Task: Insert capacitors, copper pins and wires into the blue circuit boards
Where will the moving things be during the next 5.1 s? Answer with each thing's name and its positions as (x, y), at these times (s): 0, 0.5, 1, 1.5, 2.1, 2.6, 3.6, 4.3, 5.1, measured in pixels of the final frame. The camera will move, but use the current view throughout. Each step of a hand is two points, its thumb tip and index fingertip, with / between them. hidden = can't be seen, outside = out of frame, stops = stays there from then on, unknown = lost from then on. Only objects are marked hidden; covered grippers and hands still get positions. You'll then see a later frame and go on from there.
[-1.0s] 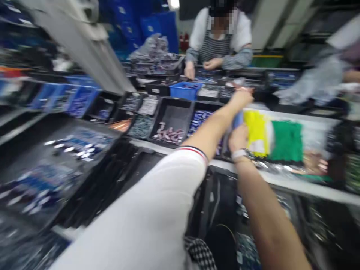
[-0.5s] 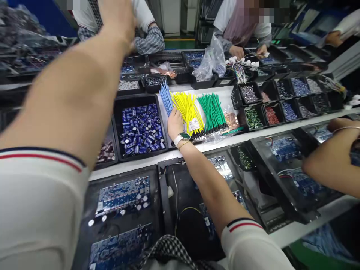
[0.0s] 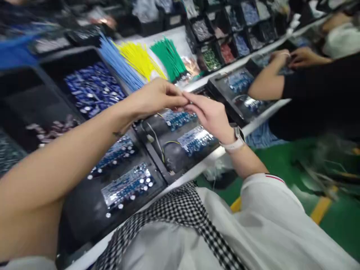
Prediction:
blue wire: hidden hidden hidden (129, 57) (117, 31) outside outside (22, 165) (53, 166)
yellow wire: hidden hidden hidden hidden hidden (122, 3) outside (49, 158) (74, 162)
green wire: hidden hidden hidden hidden hidden hidden (26, 134) (75, 185) (83, 188)
left hand: (194, 114)/(193, 115) (133, 230)/(145, 208) (66, 175)/(72, 164) (88, 124)/(95, 118) (132, 68)/(140, 69) (138, 46)/(148, 54) (10, 179)/(34, 174) (50, 203)/(63, 203) (63, 204)/(74, 206)
right hand: (194, 108)/(185, 96) (239, 155)/(243, 140) (143, 94)/(145, 89) (150, 80)/(150, 79) (153, 75)/(152, 73) (135, 35)/(138, 39) (38, 152)/(32, 141) (87, 170)/(96, 172) (92, 170)/(98, 172)

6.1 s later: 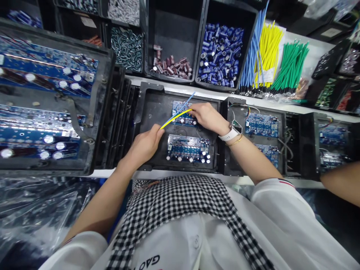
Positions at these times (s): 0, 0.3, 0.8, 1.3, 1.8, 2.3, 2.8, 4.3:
blue wire: (174, 115) (173, 117) (170, 120) (169, 118) (176, 122) (174, 122) (145, 141) (145, 141)
yellow wire: (174, 117) (172, 117) (170, 116) (167, 113) (166, 119) (160, 120) (162, 117) (162, 117)
green wire: hidden hidden hidden hidden (173, 118) (174, 115) hidden (165, 133)
blue wire: hidden hidden hidden hidden hidden hidden (267, 43) outside
left hand: (162, 132)/(162, 133) (161, 134)/(159, 135) (159, 131)/(156, 121) (159, 128)/(159, 112) (161, 121)/(160, 114) (158, 116)/(157, 111) (241, 79)/(236, 79) (271, 59)/(265, 68)
right hand: (189, 112)/(189, 117) (191, 112)/(189, 110) (196, 112)/(199, 117) (195, 114)/(198, 119) (196, 115)/(196, 118) (215, 95)/(211, 92) (276, 67)/(273, 64) (301, 67)/(284, 64)

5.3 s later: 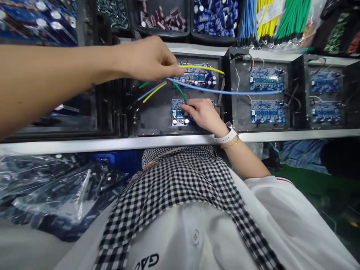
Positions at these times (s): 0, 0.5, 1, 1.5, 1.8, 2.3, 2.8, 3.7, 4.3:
green wire: (145, 84) (145, 84) (145, 84) (145, 84) (145, 84) (145, 84) (145, 84) (145, 84) (153, 58)
blue wire: (219, 92) (197, 102) (203, 95) (199, 101) (201, 103) (187, 104) (192, 88) (190, 104) (189, 103)
yellow wire: (200, 67) (191, 78) (188, 79) (183, 88) (181, 91) (179, 97) (182, 96) (181, 101) (179, 101)
green wire: (180, 90) (175, 96) (171, 98) (173, 97) (174, 97) (174, 100) (175, 99) (177, 104) (159, 78)
left hand: (183, 73)/(163, 80) (177, 84)/(159, 85) (171, 86)/(156, 82) (172, 74)/(162, 82) (172, 76)/(160, 87) (170, 80)/(165, 89) (172, 69)/(172, 56) (172, 78)/(166, 60) (163, 79)/(139, 38)
right hand: (181, 107)/(187, 117) (178, 110)/(182, 119) (207, 93)/(204, 96) (193, 109)/(190, 110) (191, 111)/(188, 110) (198, 118)/(200, 115) (208, 103)/(204, 103) (206, 118)/(202, 117) (167, 57)/(156, 58)

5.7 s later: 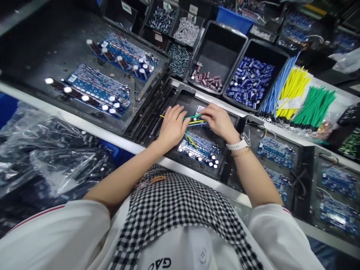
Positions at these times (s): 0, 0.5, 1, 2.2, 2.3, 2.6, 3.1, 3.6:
black tray with two blue circuit boards: (196, 133) (196, 133) (196, 133) (196, 133) (196, 133) (194, 134) (193, 132) (221, 137)
blue wire: (191, 125) (185, 126) (179, 128) (175, 129) (174, 129) (180, 126) stops
yellow wire: (192, 122) (186, 123) (179, 125) (175, 126) (174, 126) (181, 124) stops
green wire: (191, 117) (185, 121) (177, 125) (174, 125) (172, 125) (177, 122) stops
yellow wire: (188, 138) (180, 130) (170, 121) (184, 124) (185, 129) stops
green wire: hidden hidden (180, 107) (181, 116) (181, 118) (182, 124) stops
left hand: (188, 120)/(186, 113) (182, 114)/(184, 104) (156, 130)/(161, 113) (158, 133)/(156, 121) (157, 133)/(155, 128) (153, 133)/(152, 130) (151, 133)/(151, 126) (149, 126)/(153, 120)
right hand: (202, 117)/(197, 117) (181, 138)/(185, 114) (184, 133)/(180, 112) (180, 130)/(179, 115) (178, 127)/(176, 116) (209, 130)/(211, 113) (219, 148)/(228, 144) (275, 172)/(280, 142)

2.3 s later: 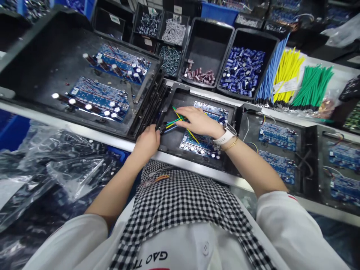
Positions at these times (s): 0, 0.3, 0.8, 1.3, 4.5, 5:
black tray with two blue circuit boards: (196, 125) (193, 128) (192, 127) (217, 126) (57, 63) (57, 63)
black tray with two blue circuit boards: (274, 150) (274, 150) (274, 150) (274, 150) (269, 150) (226, 134)
left hand: (159, 132)/(156, 128) (155, 133)/(154, 130) (153, 133)/(152, 127) (149, 125)/(152, 120) (144, 55)/(145, 57) (156, 52)/(141, 48)
right hand: (177, 124)/(174, 114) (206, 122)/(206, 105) (219, 139)/(228, 134) (270, 150)/(275, 123) (223, 151)/(242, 141) (184, 141)/(189, 128)

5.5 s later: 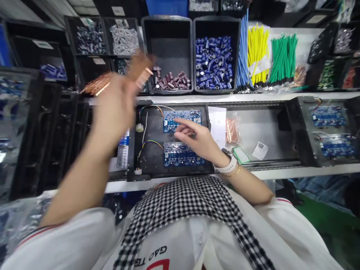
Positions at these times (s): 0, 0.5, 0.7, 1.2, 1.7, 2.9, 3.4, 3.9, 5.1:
bunch of copper pin strips: hidden (162, 133) (166, 129) (142, 112) (148, 126) hidden hidden (160, 154) hidden
right hand: (176, 137)/(174, 124) (176, 139)/(177, 138) (173, 139)/(172, 131) (187, 116)/(180, 119) (175, 122)/(172, 118) (177, 125)/(173, 129) (190, 151)/(183, 152) (172, 159)/(170, 155) (190, 150)/(181, 143)

